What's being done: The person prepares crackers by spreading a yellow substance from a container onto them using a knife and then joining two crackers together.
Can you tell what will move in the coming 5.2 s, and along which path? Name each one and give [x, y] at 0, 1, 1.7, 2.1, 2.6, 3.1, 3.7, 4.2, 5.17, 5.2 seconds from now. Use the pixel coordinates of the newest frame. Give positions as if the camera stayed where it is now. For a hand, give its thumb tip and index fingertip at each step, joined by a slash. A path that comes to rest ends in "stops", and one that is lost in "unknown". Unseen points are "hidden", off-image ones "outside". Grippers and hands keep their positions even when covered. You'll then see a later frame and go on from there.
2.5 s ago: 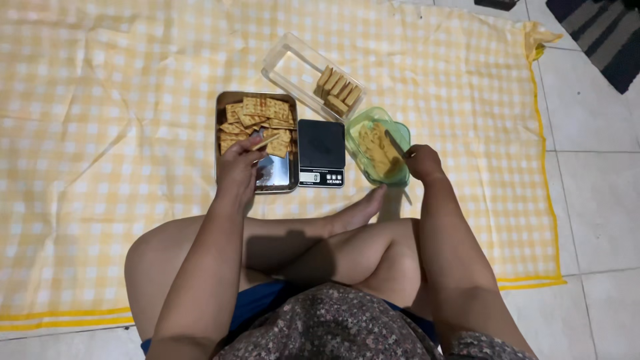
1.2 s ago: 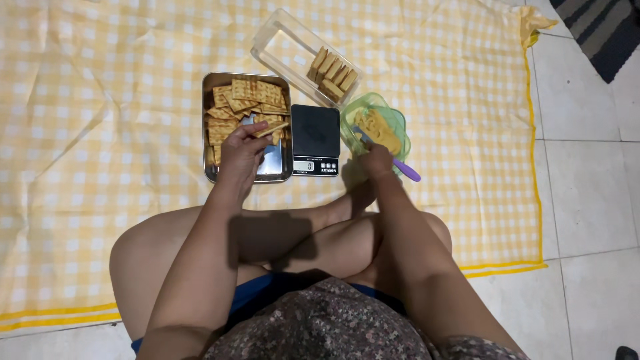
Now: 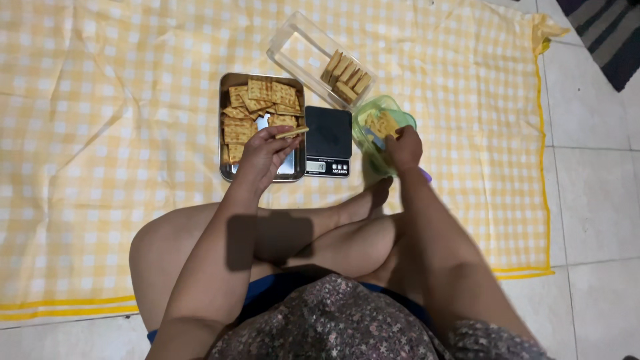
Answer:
purple-handled knife: [393, 154] [414, 139] [402, 145] [402, 144] [400, 143] [391, 150] [405, 144] [324, 156] [316, 151] [316, 151]
left hand: [292, 142]/[290, 127] [289, 146]/[284, 127] [289, 143]/[270, 118] [284, 144]/[263, 128] [283, 146]/[265, 128] [283, 145]/[265, 127] [283, 132]/[281, 127] [280, 129]/[278, 129] [272, 125]/[281, 118] [271, 126]/[280, 119]
right hand: [387, 136]/[397, 135] [412, 145]/[414, 133] [398, 144]/[399, 144] [399, 142]/[396, 145] [368, 145]/[395, 144] [371, 146]/[385, 156] [396, 144]/[396, 145] [330, 154]/[320, 157] [321, 165]/[316, 144] [320, 167]/[316, 145]

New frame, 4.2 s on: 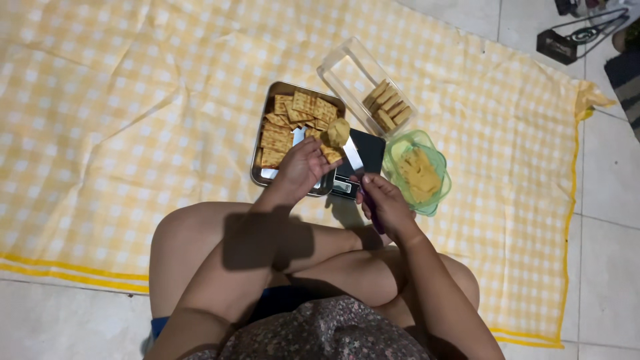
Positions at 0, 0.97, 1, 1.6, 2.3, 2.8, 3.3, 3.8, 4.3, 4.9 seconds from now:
square cracker: [325, 145] [327, 142] [327, 142] [321, 138] [324, 137] [327, 140] [323, 139] [313, 133] stops
purple-handled knife: [361, 180] [355, 173] [355, 173] [357, 177] [365, 168] [358, 172] [360, 177] [424, 181] [440, 180] [428, 182]
left hand: [320, 143]/[318, 143] [313, 139]/[323, 134] [312, 139]/[322, 134] [306, 138]/[313, 133] [312, 133]/[319, 126] [312, 135]/[321, 130] [305, 136]/[313, 132] [295, 129]/[299, 127] [295, 133]/[299, 131] [301, 131]/[305, 130]
right hand: [366, 178]/[355, 179] [356, 188]/[355, 166] [354, 189]/[354, 167] [361, 192]/[359, 172] [372, 182]/[368, 162] [360, 188]/[359, 168] [363, 191]/[362, 171] [421, 177]/[422, 166] [443, 184]/[439, 172] [422, 176]/[424, 187]

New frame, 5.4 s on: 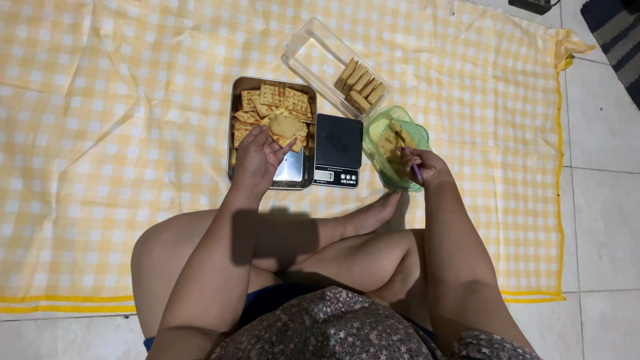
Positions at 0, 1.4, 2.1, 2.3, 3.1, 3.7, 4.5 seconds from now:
purple-handled knife: [410, 159] [322, 156] [320, 164] [323, 164] [328, 160] [316, 160] [321, 160]
left hand: [266, 128]/[270, 128] [272, 128]/[281, 122] [266, 130]/[273, 123] [262, 127]/[269, 119] [263, 124]/[270, 115] [272, 127]/[278, 118] [270, 128]/[276, 120]
right hand: [405, 149]/[405, 150] [328, 172]/[322, 153] [327, 186]/[319, 163] [331, 182]/[324, 163] [335, 171]/[329, 157] [322, 172]/[318, 155] [328, 179]/[322, 158]

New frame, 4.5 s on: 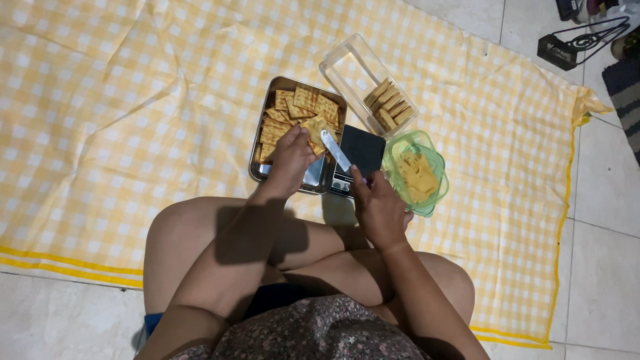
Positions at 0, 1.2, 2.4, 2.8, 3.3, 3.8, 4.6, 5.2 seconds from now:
purple-handled knife: [351, 170] [356, 174] [421, 181] [420, 183] [419, 182] [418, 183] [403, 174] [348, 162]
left hand: [303, 131]/[310, 124] [289, 128]/[301, 121] [293, 128]/[301, 123] [292, 130]/[299, 126] [293, 129]/[300, 126] [294, 129]/[301, 127] [299, 124]/[308, 121] [300, 129]/[308, 126]
right hand: [355, 190]/[352, 169] [360, 188]/[356, 169] [420, 182]/[423, 192] [417, 182]/[415, 193] [417, 181]/[415, 183] [418, 180]/[415, 183] [408, 180]/[402, 170] [357, 180]/[354, 160]

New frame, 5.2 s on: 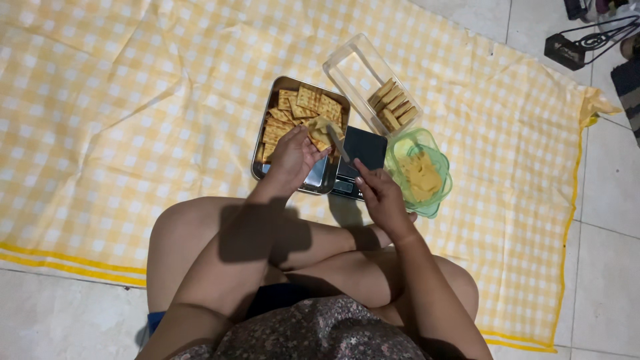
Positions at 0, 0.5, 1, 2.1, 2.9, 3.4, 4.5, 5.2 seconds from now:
square cracker: [323, 133] [317, 131] [310, 123] [314, 125] [316, 126] [314, 124] [326, 132] [318, 136]
purple-handled knife: [351, 164] [349, 169] [356, 169] [350, 169] [344, 163] [357, 166] [368, 166] [363, 169]
left hand: [303, 130]/[311, 127] [296, 128]/[303, 123] [290, 123]/[298, 115] [294, 126]/[299, 123] [296, 123]/[305, 117] [293, 122]/[302, 116] [306, 127]/[307, 127] [301, 122]/[308, 122]
right hand: [360, 182]/[357, 162] [351, 188]/[351, 165] [362, 188]/[361, 168] [354, 188]/[353, 168] [351, 183]/[351, 164] [360, 184]/[360, 164] [377, 178]/[373, 166] [367, 185]/[369, 165]

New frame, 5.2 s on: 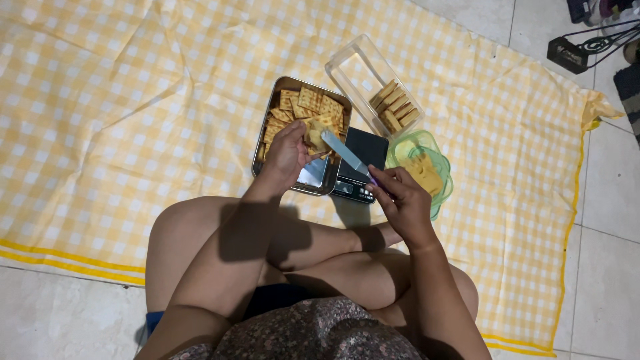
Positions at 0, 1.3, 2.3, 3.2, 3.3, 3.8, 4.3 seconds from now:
square cracker: [320, 137] [330, 145] [322, 142] [318, 134] [319, 134] [320, 130] [322, 122]
purple-handled knife: [365, 171] [371, 167] [362, 169] [338, 172] [339, 171] [344, 166] [348, 166]
left hand: [303, 124]/[310, 124] [315, 134]/[324, 132] [306, 133]/[314, 131] [296, 129]/[304, 126] [298, 128]/[306, 125] [316, 130]/[314, 123] [310, 123]/[311, 117]
right hand: [368, 187]/[371, 167] [375, 181]/[375, 166] [366, 185]/[370, 171] [343, 189]/[347, 178] [346, 188]/[349, 176] [355, 183]/[349, 174] [358, 185]/[357, 171]

